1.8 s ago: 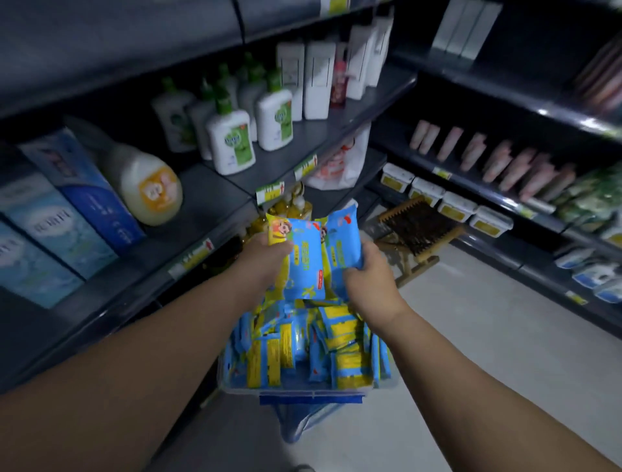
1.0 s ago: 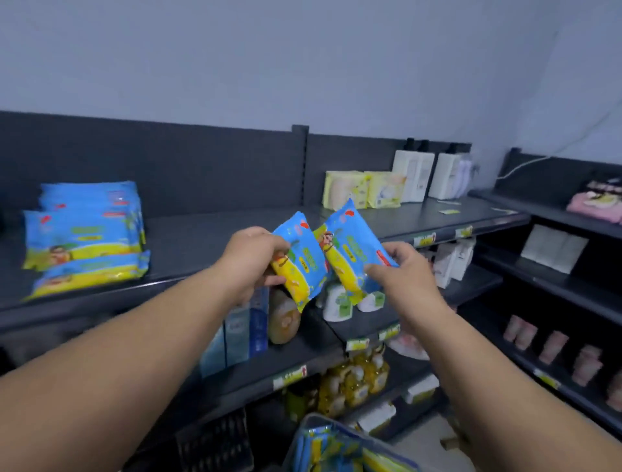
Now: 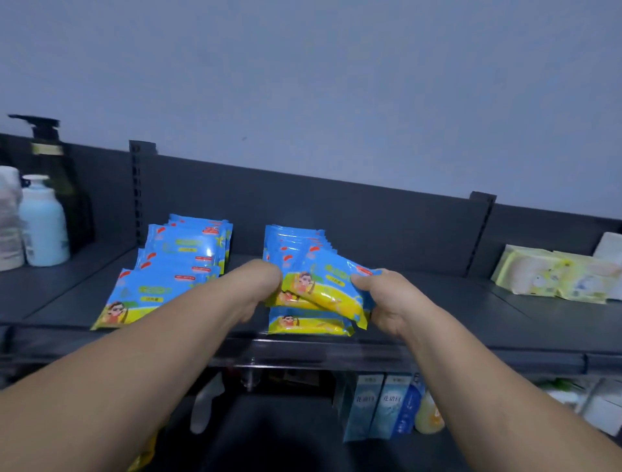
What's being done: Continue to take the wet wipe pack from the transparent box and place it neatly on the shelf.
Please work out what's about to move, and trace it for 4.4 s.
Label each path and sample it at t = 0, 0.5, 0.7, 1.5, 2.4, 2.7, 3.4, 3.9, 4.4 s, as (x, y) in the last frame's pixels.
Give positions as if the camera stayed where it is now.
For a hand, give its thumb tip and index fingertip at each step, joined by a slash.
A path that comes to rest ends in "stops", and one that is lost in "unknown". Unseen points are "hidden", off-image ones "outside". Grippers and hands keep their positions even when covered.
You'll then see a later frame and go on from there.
blue and yellow wet wipe pack: (294, 267) (300, 261) (303, 274) (303, 278) (303, 278) hidden hidden hidden hidden
blue and yellow wet wipe pack: (330, 287) (316, 291) (307, 310) stops
left hand: (273, 284)/(282, 283) (295, 297)/(284, 280) (289, 303)/(280, 282) (288, 296)/(279, 268) (293, 278)/(288, 264) (308, 278)/(290, 255) (520, 414)/(490, 332) outside outside
right hand: (347, 284)/(352, 279) (333, 285)/(338, 277) (327, 302)/(331, 283) (317, 295)/(329, 267) (314, 283)/(328, 268) (319, 280)/(342, 261) (539, 427)/(555, 375) outside outside

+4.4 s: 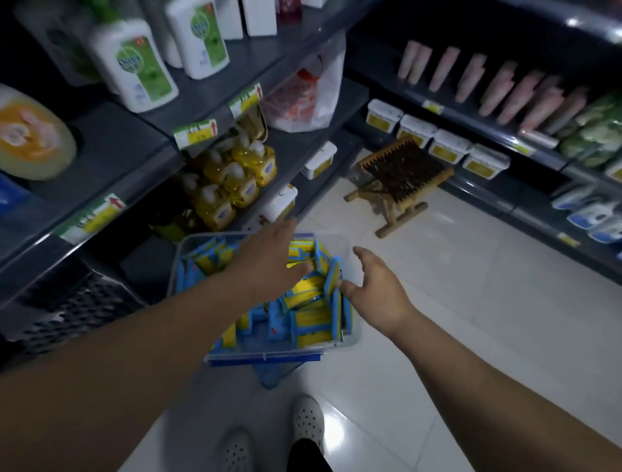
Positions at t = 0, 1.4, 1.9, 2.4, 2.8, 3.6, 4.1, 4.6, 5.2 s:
blue and yellow wet wipe pack: hidden (310, 257) (254, 191) outside hidden hidden hidden hidden hidden
blue and yellow wet wipe pack: hidden (335, 249) (329, 170) outside outside outside outside outside outside
left hand: (314, 261)/(293, 212) (309, 250)/(312, 239) (243, 161)/(231, 166) unknown
right hand: (337, 278)/(354, 244) (333, 256)/(329, 253) (324, 151)/(329, 150) outside unknown

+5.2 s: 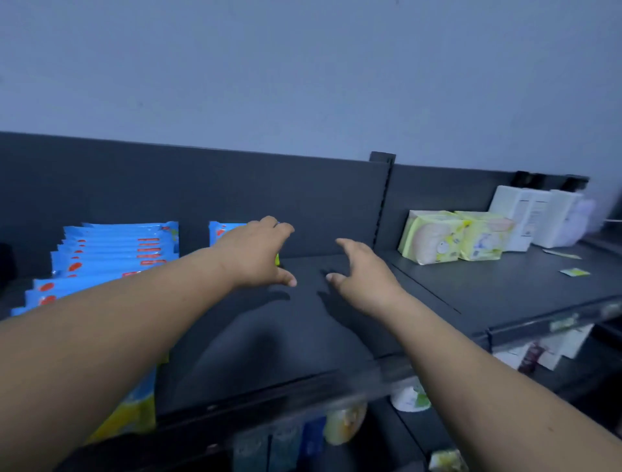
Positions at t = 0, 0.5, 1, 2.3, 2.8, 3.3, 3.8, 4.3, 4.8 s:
blue and yellow wet wipe pack: hidden hidden hidden hidden outside outside (525, 449) (469, 374) (333, 297)
blue and yellow wet wipe pack: hidden hidden hidden outside outside outside outside outside (370, 264)
left hand: (298, 281)/(291, 229) (473, 452)/(442, 351) outside outside outside outside outside (505, 385)/(461, 326) (326, 297)/(328, 272)
right hand: (329, 272)/(338, 236) (509, 440)/(509, 370) outside outside outside outside outside (617, 448)/(615, 412) (378, 297)/(383, 283)

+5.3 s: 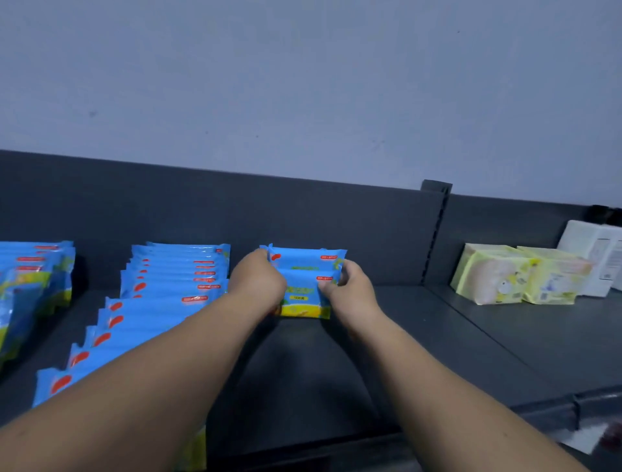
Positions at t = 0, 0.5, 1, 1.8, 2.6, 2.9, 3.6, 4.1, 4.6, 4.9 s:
blue and yellow wet wipe pack: (304, 292) (296, 291) (276, 280) stops
left hand: (275, 278)/(274, 266) (281, 292)/(251, 245) (379, 322)/(352, 246) outside outside outside outside outside outside outside
right hand: (322, 284)/(327, 265) (314, 302)/(337, 274) (392, 321)/(407, 283) outside outside outside outside outside outside outside

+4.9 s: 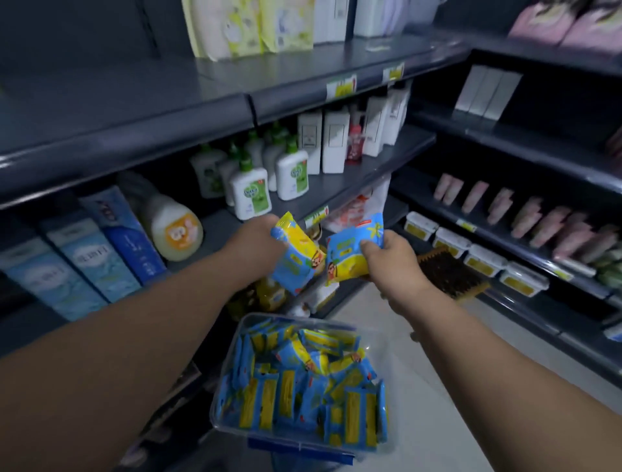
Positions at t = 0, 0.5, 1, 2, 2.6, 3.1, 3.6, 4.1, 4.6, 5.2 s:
blue and yellow wet wipe pack: (296, 253) (222, 115) outside outside outside outside hidden hidden hidden hidden
blue and yellow wet wipe pack: (354, 249) (328, 122) outside outside outside outside outside outside outside outside
left hand: (285, 240)/(282, 235) (191, 101)/(197, 99) outside outside outside outside outside outside (40, 96)/outside (282, 221)/(268, 148)
right hand: (361, 237)/(357, 243) (348, 111)/(335, 115) outside outside outside outside outside outside (93, 83)/(103, 19) (318, 223)/(326, 177)

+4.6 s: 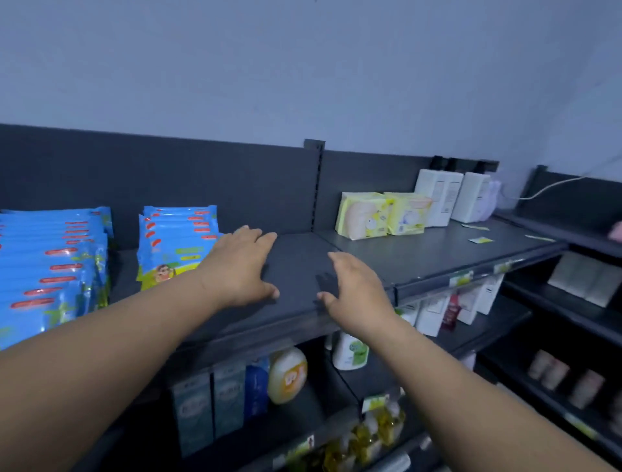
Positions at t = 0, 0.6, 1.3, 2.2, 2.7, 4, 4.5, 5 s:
blue and yellow wet wipe pack: hidden hidden hidden hidden hidden outside (389, 434) (302, 346)
blue and yellow wet wipe pack: hidden hidden hidden outside outside outside (467, 467) (399, 360)
left hand: (284, 293)/(274, 227) (442, 438)/(429, 355) outside outside outside outside/(407, 470) (376, 413)/(365, 405) (287, 301)/(286, 307)
right hand: (316, 288)/(331, 247) (476, 448)/(480, 394) outside outside outside outside (496, 456)/(490, 446) (423, 372)/(426, 346)

